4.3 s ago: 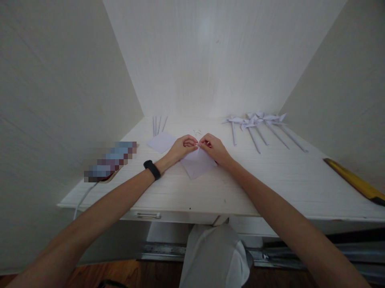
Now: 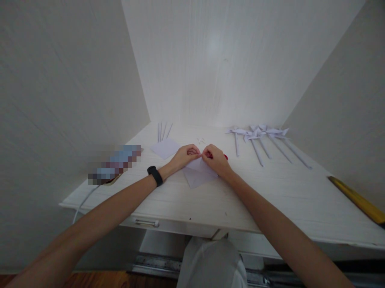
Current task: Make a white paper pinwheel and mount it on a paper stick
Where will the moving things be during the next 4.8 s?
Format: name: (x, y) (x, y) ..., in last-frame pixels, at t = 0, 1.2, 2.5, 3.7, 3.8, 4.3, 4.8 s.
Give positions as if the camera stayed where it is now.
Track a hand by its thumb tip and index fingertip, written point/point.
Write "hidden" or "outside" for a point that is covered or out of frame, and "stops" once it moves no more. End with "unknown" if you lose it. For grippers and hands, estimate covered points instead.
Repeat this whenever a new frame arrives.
white paper square: (199, 171) (198, 173) (200, 174) (198, 170) (198, 169) (194, 168) (192, 164)
red-handled scissors: (224, 157) (224, 157) (224, 157) (224, 157) (224, 157) (224, 157) (210, 161)

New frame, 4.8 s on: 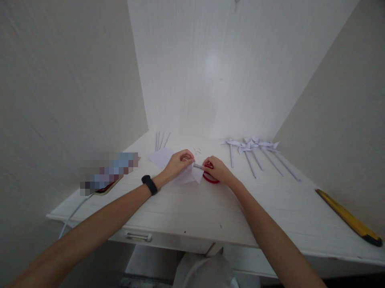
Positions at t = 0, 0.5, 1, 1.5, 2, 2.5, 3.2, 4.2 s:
red-handled scissors: (206, 171) (206, 166) (206, 158) (207, 159) stops
right hand: (204, 167)/(204, 166) (206, 168)/(209, 165) (204, 162)/(206, 155) (201, 163)/(205, 158) stops

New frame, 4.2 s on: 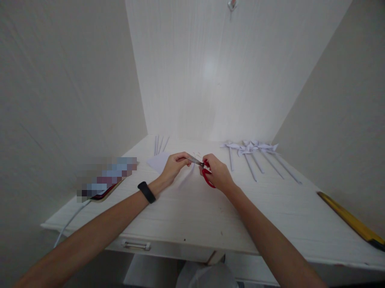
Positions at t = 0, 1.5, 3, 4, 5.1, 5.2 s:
white paper square: (184, 175) (190, 178) (187, 176) (193, 183) (198, 184) (197, 185)
left hand: (192, 161)/(192, 163) (195, 162)/(194, 162) (195, 162)/(193, 162) (197, 166)/(196, 165) (196, 168)/(196, 171) (196, 167)/(196, 171)

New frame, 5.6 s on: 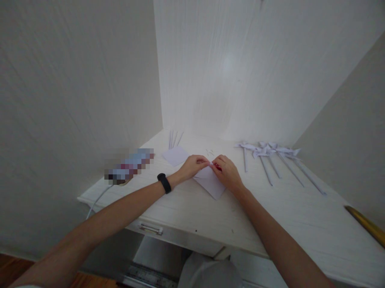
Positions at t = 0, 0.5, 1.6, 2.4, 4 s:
white paper square: (211, 180) (211, 181) (208, 182) (206, 173) (205, 176)
left hand: (210, 164)/(211, 166) (210, 165)/(210, 167) (212, 167)/(211, 167) (206, 158)/(204, 160) (203, 156)/(205, 161)

